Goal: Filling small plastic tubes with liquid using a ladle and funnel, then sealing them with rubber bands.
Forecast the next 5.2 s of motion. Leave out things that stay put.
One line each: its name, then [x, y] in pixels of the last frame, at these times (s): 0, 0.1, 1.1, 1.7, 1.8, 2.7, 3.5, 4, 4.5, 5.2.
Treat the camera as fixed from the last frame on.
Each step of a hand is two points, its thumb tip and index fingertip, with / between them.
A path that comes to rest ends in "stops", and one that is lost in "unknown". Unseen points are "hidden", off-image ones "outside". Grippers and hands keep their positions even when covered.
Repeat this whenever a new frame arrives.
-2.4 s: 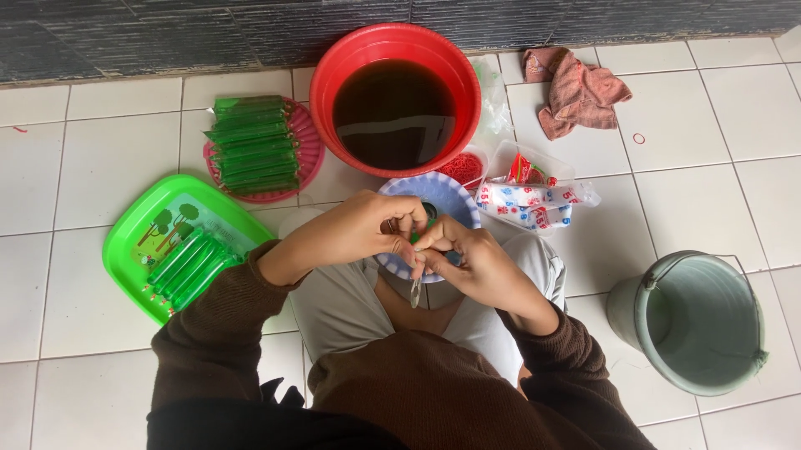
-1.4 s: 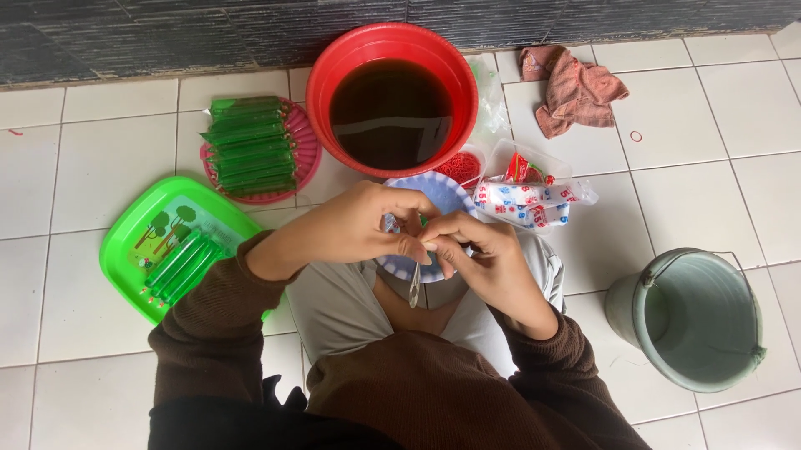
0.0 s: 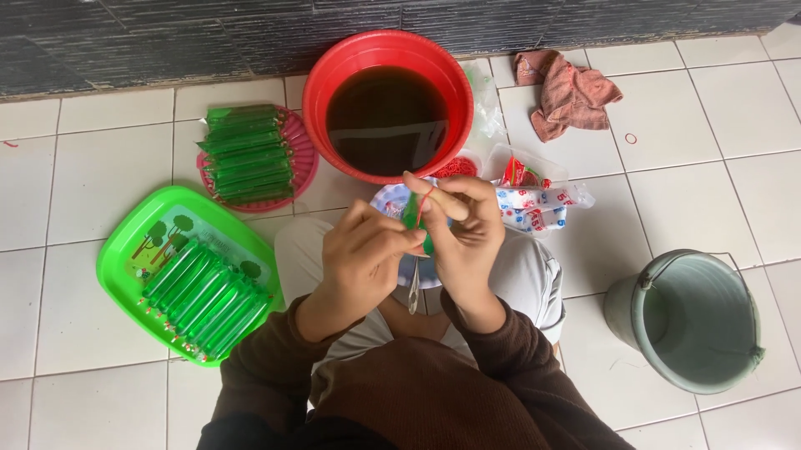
filled green plastic tube: [416, 219] [405, 221] [415, 230] [415, 262] [415, 254] [400, 235] [409, 235] [395, 217] [331, 227] [248, 311]
red rubber band: [424, 200] [421, 211] [403, 209] [410, 241] [413, 248] [394, 217] [394, 222] [383, 217] [271, 243] hidden
left hand: [417, 231]/[425, 238] [415, 231]/[422, 236] [386, 210]/[389, 191] [406, 230]/[402, 236] [412, 233]/[407, 238] [382, 215]/[372, 219] [386, 226]/[373, 246] [371, 220]/[344, 226] [268, 249]/[261, 251] [206, 332]/[181, 339]
right hand: [417, 203]/[438, 191] [412, 204]/[435, 184] [432, 215]/[434, 201] [452, 251]/[459, 271] [453, 251]/[459, 261] [402, 222]/[398, 172] [403, 225]/[386, 195] [423, 194]/[409, 197] [367, 218]/[371, 204] [256, 289]/[248, 266]

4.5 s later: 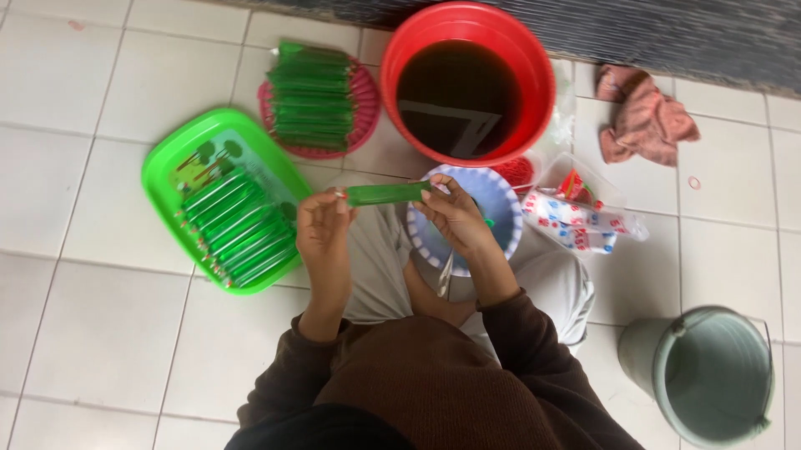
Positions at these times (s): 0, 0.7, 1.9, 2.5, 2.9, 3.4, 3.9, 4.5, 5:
filled green plastic tube: [386, 194] [261, 253] [265, 265] stops
clear plastic tube: hidden hidden hidden hidden [584, 225] [529, 218] [427, 266] [463, 210] [471, 232]
green funnel: [488, 225] [488, 225] [488, 225] [488, 225] [488, 225] [488, 225] [488, 225] [512, 206] [510, 229]
left hand: [340, 201]/[332, 201] [234, 264]/[207, 264] [460, 225]/[456, 192] [562, 232]/[567, 221] [567, 236]/[575, 227] [524, 183]/[557, 218] [412, 200]/[429, 206] [473, 209]/[479, 208] [481, 231]/[486, 229]
right hand: [427, 195]/[433, 182] [288, 235]/[284, 210] [475, 218]/[482, 198] [607, 236]/[617, 227] [609, 223]/[619, 214] [529, 237]/[527, 224] [443, 268]/[437, 266] [526, 201]/[531, 209] [518, 220]/[518, 226]

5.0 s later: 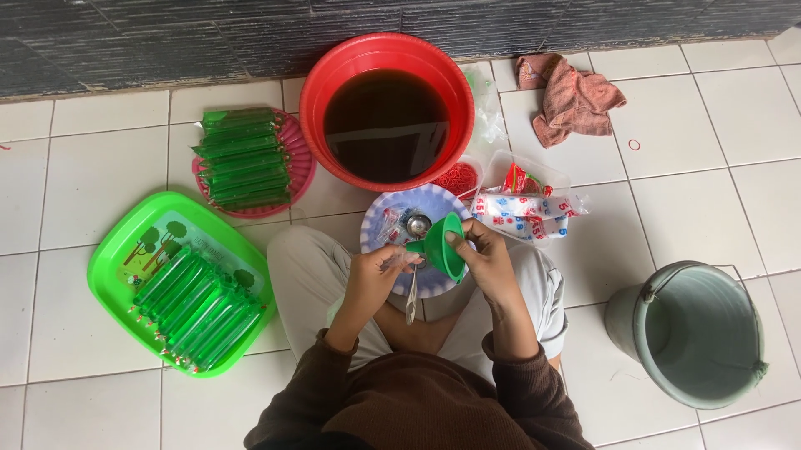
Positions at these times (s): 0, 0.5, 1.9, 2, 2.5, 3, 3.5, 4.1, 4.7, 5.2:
clear plastic tube: [403, 260] [412, 288] hidden hidden hidden hidden hidden [387, 264] hidden hidden
green funnel: [442, 246] [433, 258] [347, 238] [346, 237] [344, 232] [358, 225] [382, 214] [391, 227] [391, 204] [394, 204]
metal ladle: [414, 271] [414, 271] [414, 271] [416, 258] [460, 250] [451, 179] [450, 160] [464, 163] [476, 185] [481, 186]
left hand: [412, 256]/[417, 253] [426, 280]/[426, 263] [358, 250]/[318, 227] [355, 249]/[317, 226] [348, 245]/[316, 218] [360, 237]/[334, 207] [381, 227]/[368, 184] [396, 242]/[369, 196] [397, 221]/[358, 170] [394, 222]/[363, 171]
right hand: [444, 237]/[447, 242] [437, 249]/[441, 251] [406, 299]/[401, 297] [399, 288]/[397, 288] [464, 258]/[454, 257] [462, 201]/[453, 197] [455, 154]/[467, 158] [476, 161]/[491, 160] [500, 200]/[520, 196] [509, 204]/[532, 208]

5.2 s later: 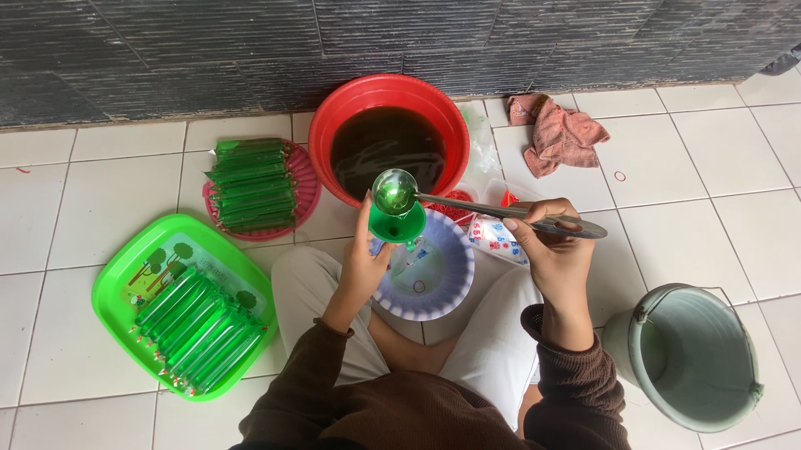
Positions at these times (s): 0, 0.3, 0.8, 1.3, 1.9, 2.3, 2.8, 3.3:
green funnel: [397, 224] [397, 226] [394, 222] [387, 217] [385, 229] [382, 228] [380, 239] [385, 244]
metal ladle: [478, 209] [485, 213] [486, 225] [463, 172] [448, 174] [449, 184] [465, 183] [478, 226]
left hand: [397, 240]/[369, 192] [395, 242]/[371, 202] [385, 243]/[369, 200] [378, 228]/[370, 196] [384, 239]/[375, 213] [379, 240]/[372, 209] [381, 251]/[360, 210] [388, 263]/[342, 215]
right hand: [504, 221]/[525, 224] [510, 227]/[535, 232] [521, 260]/[545, 272] [475, 189]/[489, 193] [456, 181]/[454, 182] [456, 182]/[468, 183] [476, 187]/[491, 186] [505, 242]/[529, 240]

